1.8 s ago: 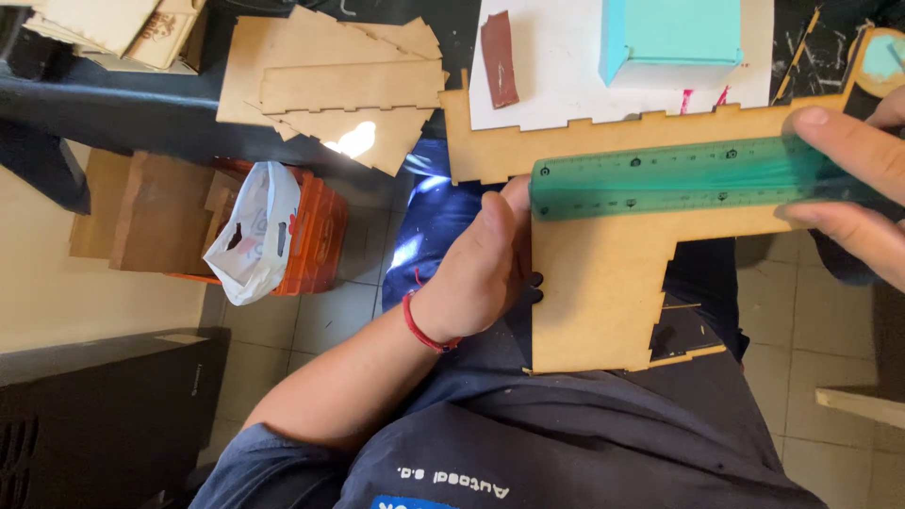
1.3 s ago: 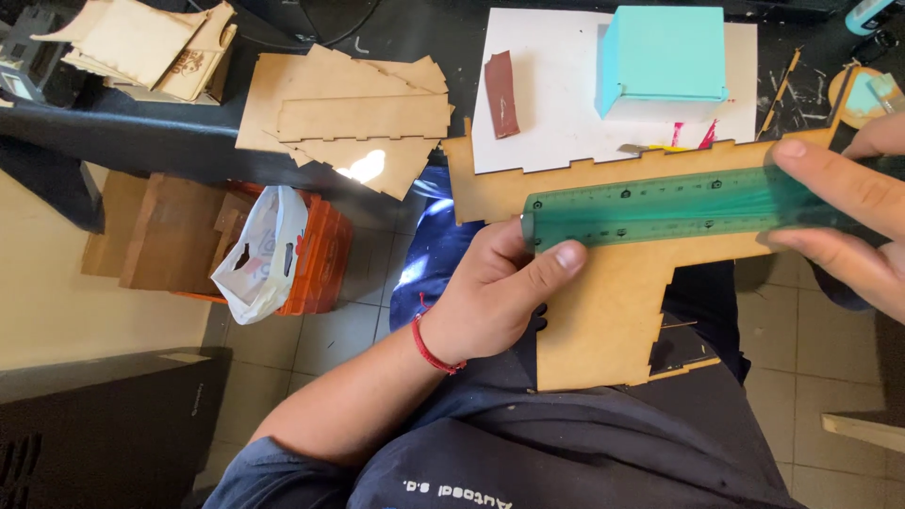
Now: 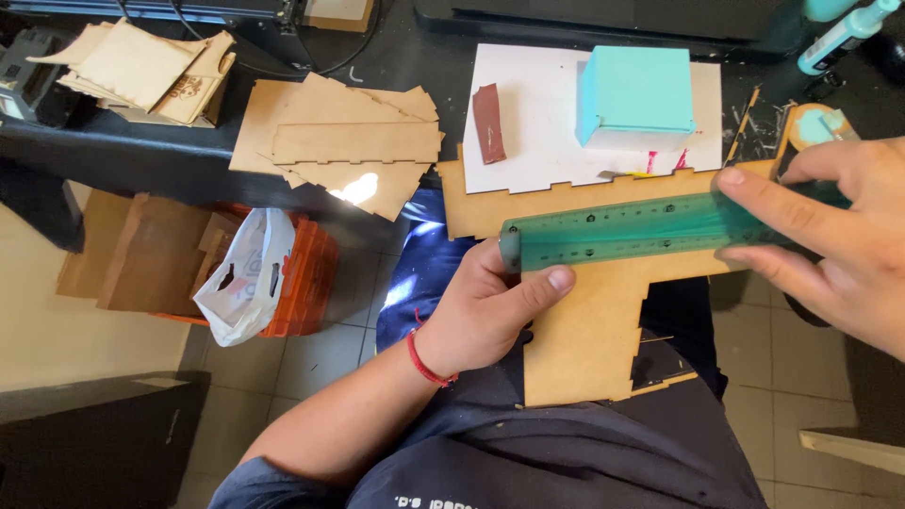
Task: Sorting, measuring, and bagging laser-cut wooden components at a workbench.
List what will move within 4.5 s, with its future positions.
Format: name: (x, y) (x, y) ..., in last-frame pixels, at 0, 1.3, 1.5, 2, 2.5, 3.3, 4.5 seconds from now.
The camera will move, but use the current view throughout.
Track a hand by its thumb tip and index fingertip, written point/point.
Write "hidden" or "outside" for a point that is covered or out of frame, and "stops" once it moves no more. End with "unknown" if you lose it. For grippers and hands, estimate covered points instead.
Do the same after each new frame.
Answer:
green transparent ruler: (707, 222) (720, 221) (718, 220) (719, 216) (723, 217) (736, 227) (714, 225)
left hand: (567, 276)/(584, 246) (563, 266)/(586, 236) (562, 267)/(585, 237) (561, 268)/(582, 240) (568, 272)/(583, 250) (540, 268)/(547, 228) (545, 258)/(545, 212)
right hand: (729, 252)/(734, 171) (726, 256)/(724, 181) (725, 253)/(725, 178) (729, 251)/(729, 177) (735, 252)/(732, 169) (758, 267)/(763, 180) (775, 300)/(767, 293)

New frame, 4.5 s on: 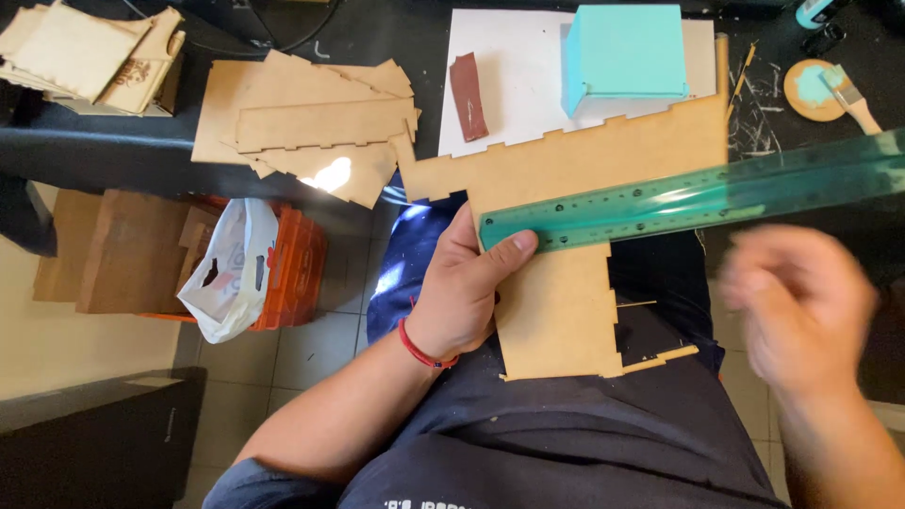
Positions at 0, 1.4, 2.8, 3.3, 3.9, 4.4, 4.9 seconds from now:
green transparent ruler: (707, 195) (709, 199) (719, 199) (739, 194) (740, 199) (757, 192) (753, 188)
large T-shaped wooden offcut: (563, 254) (584, 259) (584, 248) (597, 245) (597, 247) (581, 242) (578, 240)
left hand: (528, 241)/(526, 191) (525, 233)/(546, 208) (525, 220)/(494, 260) (541, 231)/(520, 265) (538, 228)/(505, 265) (519, 205)/(546, 225) (520, 215)/(551, 203)
right hand: (771, 269)/(763, 262) (796, 188)/(758, 151) (783, 189)/(736, 170) (792, 184)/(789, 125) (787, 188)/(785, 132) (827, 177)/(771, 160) (828, 183)/(715, 200)

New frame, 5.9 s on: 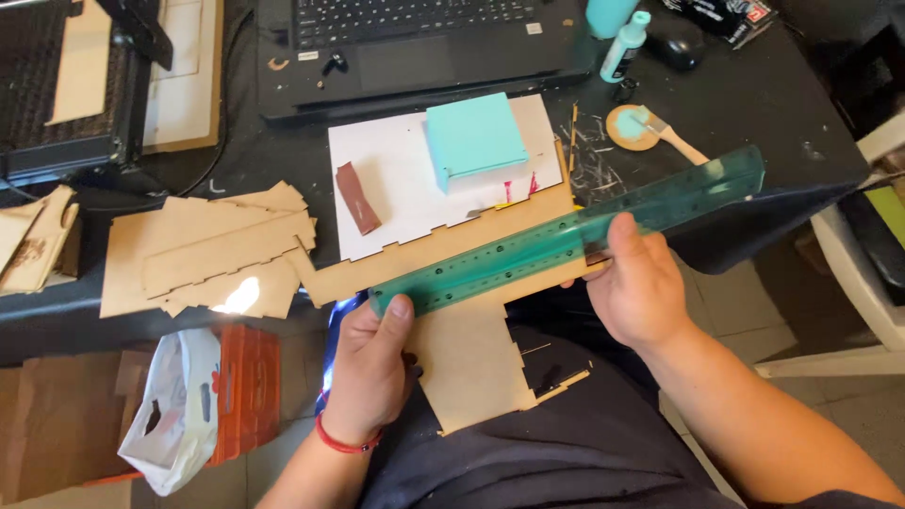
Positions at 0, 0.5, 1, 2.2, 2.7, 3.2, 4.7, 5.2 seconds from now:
green transparent ruler: (575, 236) (588, 227) (598, 225) (587, 232) (568, 236) (562, 238) (598, 231) (612, 229)
large T-shaped wooden offcut: (461, 308) (462, 309) (464, 306) (467, 303) (468, 305) (469, 304) (466, 299) (471, 292)
left hand: (403, 303)/(431, 285) (416, 312)/(432, 312) (424, 312)/(438, 289) (429, 313)/(443, 287) (427, 311)/(435, 325) (427, 312)/(411, 345) unknown
right hand: (623, 223)/(565, 253) (640, 214)/(575, 217) (628, 220)/(580, 214) (619, 227)/(585, 242) (619, 223)/(589, 213) (622, 225)/(600, 195) (617, 233)/(589, 218) (622, 231)/(598, 223)

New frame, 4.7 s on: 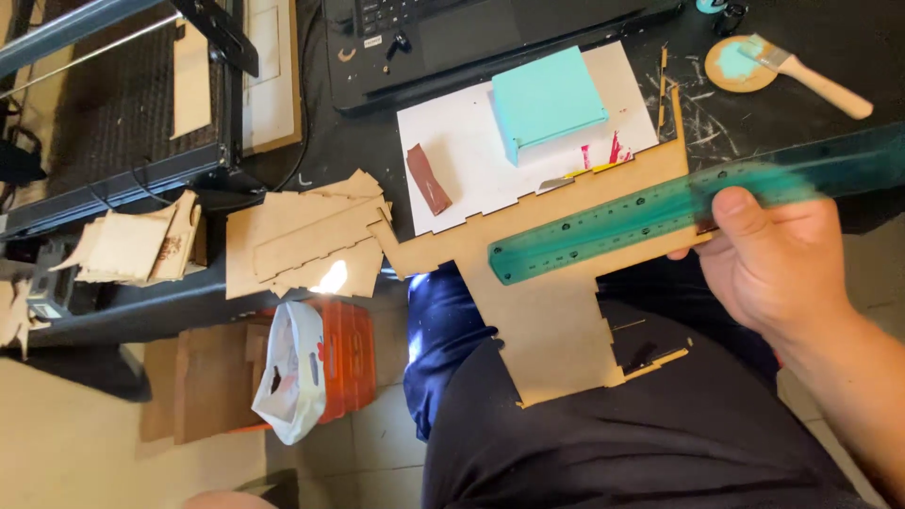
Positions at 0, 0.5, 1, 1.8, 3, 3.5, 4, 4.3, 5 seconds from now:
green transparent ruler: (700, 199) (718, 196) (779, 196) outside hidden hidden hidden hidden hidden
large T-shaped wooden offcut: (544, 279) (549, 271) (554, 273) (489, 225) (349, 239) (406, 226) (444, 195) (342, 222) (328, 207)
small rectangular wooden piece: (124, 246) (124, 246) (124, 246) (124, 246) (124, 246) (124, 246) (124, 246) (133, 241) (183, 241)
right hand: (724, 199)/(688, 183) (732, 197)/(699, 188) (726, 210)/(693, 216) unknown

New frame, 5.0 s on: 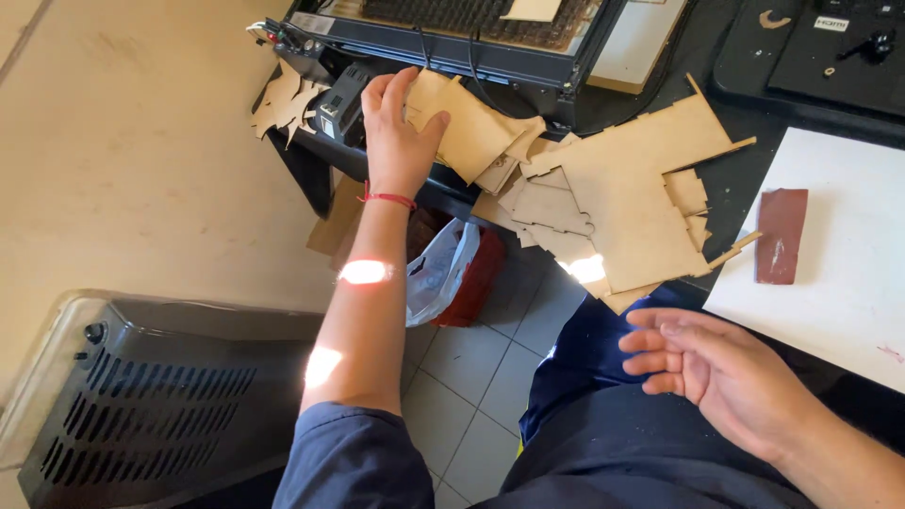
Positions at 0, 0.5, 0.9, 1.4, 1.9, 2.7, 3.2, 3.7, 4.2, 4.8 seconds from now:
small rectangular wooden piece: (467, 130) (461, 124) (463, 134) (463, 197) (660, 342) (662, 391) (663, 375) (678, 326) (660, 352) (666, 344)
stack of curved wooden offcuts: (502, 148) (502, 148) (502, 148) (502, 148) (502, 148) (502, 148) (502, 148) (502, 148) (466, 131) (467, 174)
left hand: (443, 116)/(419, 74) (479, 153)/(417, 104) (464, 149)/(417, 98) (419, 173)/(416, 162) (474, 210)/(481, 219) (571, 256)/(555, 246) (550, 252)/(543, 251) (523, 253)/(522, 263) (463, 160)/(468, 184) (462, 206)/(452, 244)
right hand: (666, 332)/(628, 319) (647, 341)/(613, 341) (651, 341)/(617, 342) (661, 355)/(612, 341) (684, 367)/(660, 346) (686, 391)/(677, 406) (715, 383)/(692, 395) (704, 386)/(703, 383) (692, 388)/(683, 400) (706, 389)/(684, 372)

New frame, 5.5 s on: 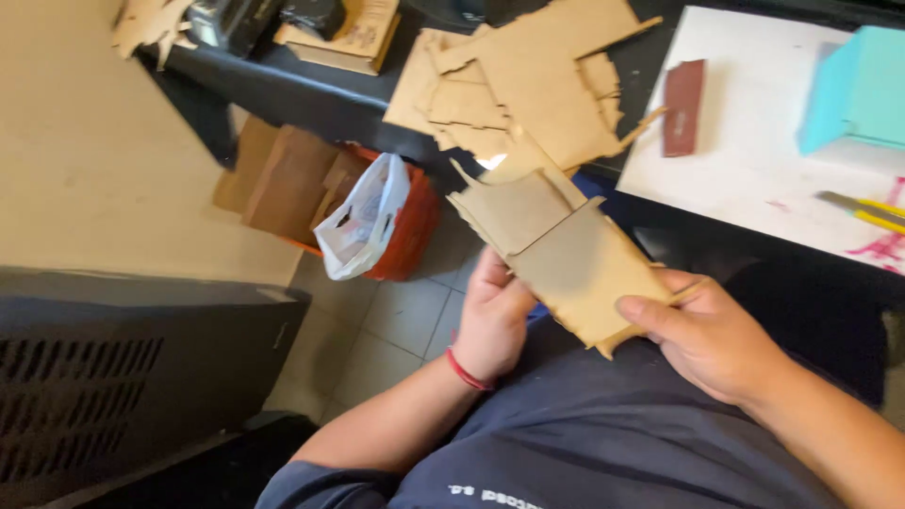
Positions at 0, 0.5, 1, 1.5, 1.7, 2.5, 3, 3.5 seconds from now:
small rectangular wooden piece: (591, 277) (657, 251) (660, 243) (606, 262) (574, 262) (560, 297) (503, 270) (311, 138)
stack of curved wooden offcuts: (516, 209) (545, 233) (573, 241) (577, 188) (578, 176) (565, 229) (509, 264) (319, 103)
white plastic bag: (363, 219) (363, 219) (363, 219) (363, 219) (363, 219) (363, 219) (363, 219) (382, 211)
left hand: (546, 269)/(540, 241) (559, 260)/(553, 249) (586, 282)/(580, 252) (597, 281)/(574, 222) (557, 277)/(535, 221) (546, 308)/(544, 242) (438, 276)/(436, 271) (338, 245)/(337, 241)
right hand: (628, 304)/(604, 278) (685, 297)/(669, 281) (706, 284)/(668, 271) (648, 286)/(642, 221) (651, 294)/(632, 233) (610, 260)/(618, 192) (537, 278)/(531, 258) (299, 131)/(278, 97)

